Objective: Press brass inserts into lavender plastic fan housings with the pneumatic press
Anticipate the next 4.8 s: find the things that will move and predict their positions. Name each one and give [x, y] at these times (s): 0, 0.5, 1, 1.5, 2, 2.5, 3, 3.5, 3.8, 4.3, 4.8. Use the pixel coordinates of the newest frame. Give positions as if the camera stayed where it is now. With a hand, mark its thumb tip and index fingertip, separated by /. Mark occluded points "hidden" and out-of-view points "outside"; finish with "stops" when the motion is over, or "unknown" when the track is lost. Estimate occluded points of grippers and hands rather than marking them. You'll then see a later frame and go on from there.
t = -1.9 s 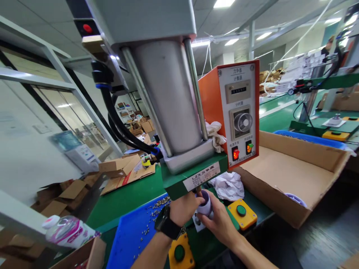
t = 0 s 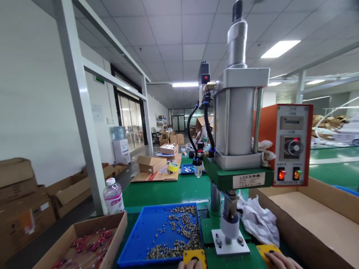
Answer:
lavender plastic fan housing: [230, 225] [230, 225] [230, 225] [231, 220] [230, 220] [231, 217] [238, 226] outside hidden hidden hidden

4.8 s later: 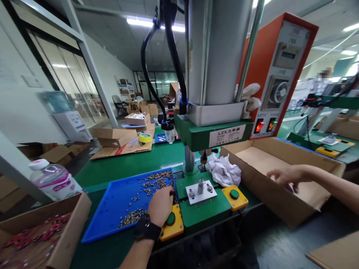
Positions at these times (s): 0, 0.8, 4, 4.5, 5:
lavender plastic fan housing: hidden [205, 171] [201, 183] stops

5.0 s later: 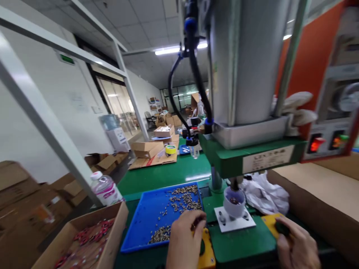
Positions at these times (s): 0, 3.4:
left hand: [202, 221]/[208, 220] [182, 236]/[171, 217]

